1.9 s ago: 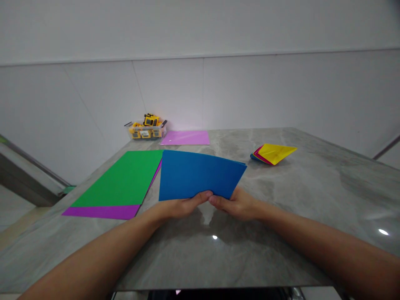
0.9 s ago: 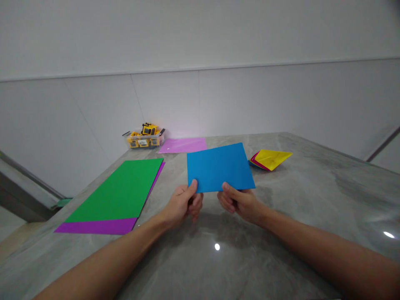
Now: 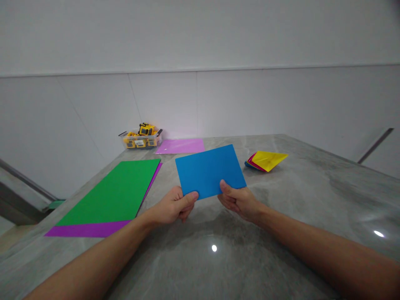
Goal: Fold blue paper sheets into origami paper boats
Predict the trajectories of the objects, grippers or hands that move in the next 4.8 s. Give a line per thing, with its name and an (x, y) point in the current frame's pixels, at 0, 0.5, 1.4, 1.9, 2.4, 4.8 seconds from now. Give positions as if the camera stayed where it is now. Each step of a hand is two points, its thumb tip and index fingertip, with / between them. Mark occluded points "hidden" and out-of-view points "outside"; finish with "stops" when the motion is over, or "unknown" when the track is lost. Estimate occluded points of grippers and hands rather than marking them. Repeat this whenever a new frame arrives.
folded blue paper sheet: (210, 172) (206, 170) (199, 172) (223, 179) (224, 184) (207, 182)
left hand: (198, 195)/(178, 216) (190, 190)/(170, 208) (194, 192)/(185, 211) (209, 207)/(206, 228) (210, 210)/(211, 221) (178, 164)/(182, 179)
right hand: (221, 182)/(237, 200) (233, 176)/(245, 200) (225, 169)/(237, 192) (206, 198)/(220, 223) (203, 206)/(217, 219) unknown

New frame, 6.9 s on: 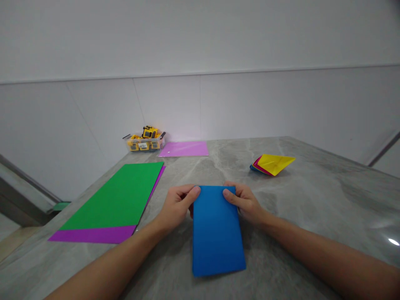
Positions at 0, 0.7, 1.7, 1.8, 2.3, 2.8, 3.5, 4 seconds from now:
folded blue paper sheet: (216, 227) (219, 233) (225, 266) (225, 270) (225, 271) (217, 265) (202, 256) (197, 242)
left hand: (201, 190)/(194, 209) (210, 203)/(204, 212) (212, 213)/(204, 219) (212, 217)/(203, 222) (215, 210)/(201, 220) (208, 204)/(202, 215) (211, 186)/(204, 204) (207, 184)/(200, 197)
right hand: (224, 192)/(229, 199) (216, 189)/(219, 202) (208, 220)/(226, 226) (207, 224)/(227, 229) (210, 225)/(230, 230) (204, 216)/(224, 225) (204, 226)/(227, 242) (206, 225)/(227, 242)

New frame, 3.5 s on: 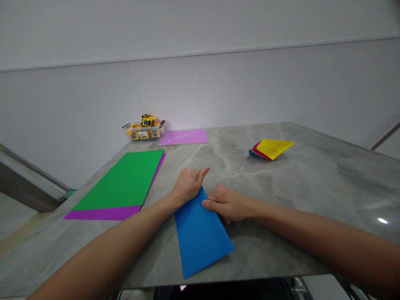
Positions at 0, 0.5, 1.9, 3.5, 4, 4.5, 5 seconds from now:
folded blue paper sheet: (201, 228) (197, 217) (199, 203) (208, 178) (209, 188) (211, 195) (211, 204)
left hand: (209, 169)/(203, 186) (205, 167)/(199, 180) (202, 183)/(202, 187) (213, 193)/(208, 170) (207, 182)/(192, 157) (201, 185)/(203, 165) (198, 186)/(201, 185)
right hand: (203, 204)/(223, 216) (204, 203)/(224, 217) (211, 177)/(224, 188) (204, 208)/(200, 167) (205, 210)/(202, 197) (212, 217)/(205, 204) (216, 234)/(205, 215)

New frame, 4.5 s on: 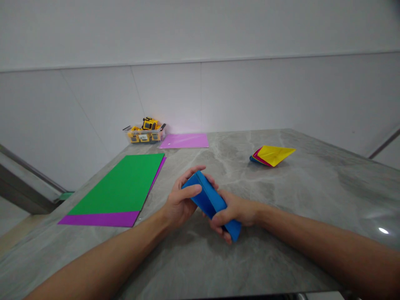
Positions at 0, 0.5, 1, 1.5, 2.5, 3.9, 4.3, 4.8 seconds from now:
folded blue paper sheet: (212, 203) (212, 212) (212, 201) (213, 198) (211, 205) (210, 196) stops
left hand: (203, 192)/(205, 172) (200, 194)/(203, 192) (202, 182)/(199, 188) (199, 174)/(193, 189) (207, 205)/(216, 188) (196, 176)/(198, 184) (196, 173)/(199, 186) (201, 181)/(197, 184)
right hand: (214, 227)/(206, 212) (218, 245)/(206, 224) (217, 224)/(208, 213) (217, 220)/(209, 211) (215, 234)/(211, 226) (210, 223)/(207, 211) stops

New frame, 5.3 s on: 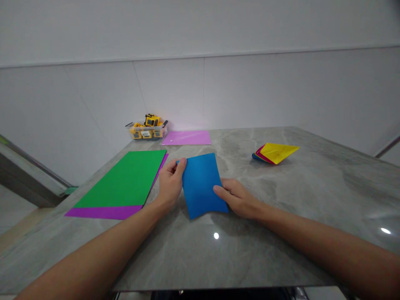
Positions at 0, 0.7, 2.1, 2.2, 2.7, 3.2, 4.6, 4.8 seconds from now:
folded blue paper sheet: (204, 185) (208, 173) (208, 193) (209, 191) (208, 188) (209, 187) (208, 177) (209, 177)
left hand: (187, 160)/(183, 174) (193, 160)/(195, 167) (206, 173)/(204, 180) (212, 182)/(202, 171) (214, 204)/(209, 169) (214, 203)/(209, 189) (213, 192)/(203, 156) (217, 197)/(197, 152)
right hand: (211, 191)/(217, 200) (213, 182)/(221, 191) (224, 177)/(230, 192) (223, 178)/(228, 193) (219, 182)/(220, 198) (218, 184)/(221, 204) (217, 175)/(219, 197) (218, 178)/(221, 202)

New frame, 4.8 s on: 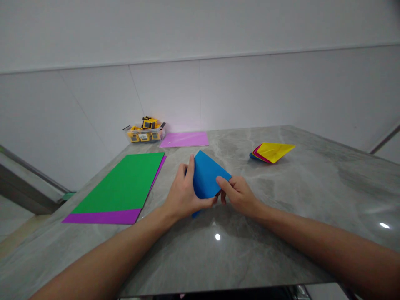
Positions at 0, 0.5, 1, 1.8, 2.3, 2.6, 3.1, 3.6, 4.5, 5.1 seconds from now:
folded blue paper sheet: (207, 178) (206, 188) (199, 201) (208, 205) (209, 202) (211, 203) (216, 211) (200, 193) (215, 199) (216, 192)
left hand: (215, 198)/(194, 154) (218, 202)/(212, 186) (199, 181)/(228, 200) (199, 171)/(199, 185) (195, 169)/(191, 185) (196, 170)/(192, 185) (210, 199)/(217, 178) (197, 172)/(215, 184) (216, 215)/(215, 188) (209, 189)/(203, 171)
right hand: (216, 179)/(219, 203) (216, 189)/(220, 206) (221, 173)/(220, 176) (215, 187)/(217, 195) (216, 176)/(214, 174) (218, 175)/(219, 179) (226, 211)/(211, 166) (218, 174)/(215, 174) (221, 181)/(220, 174) (221, 172)/(219, 164)

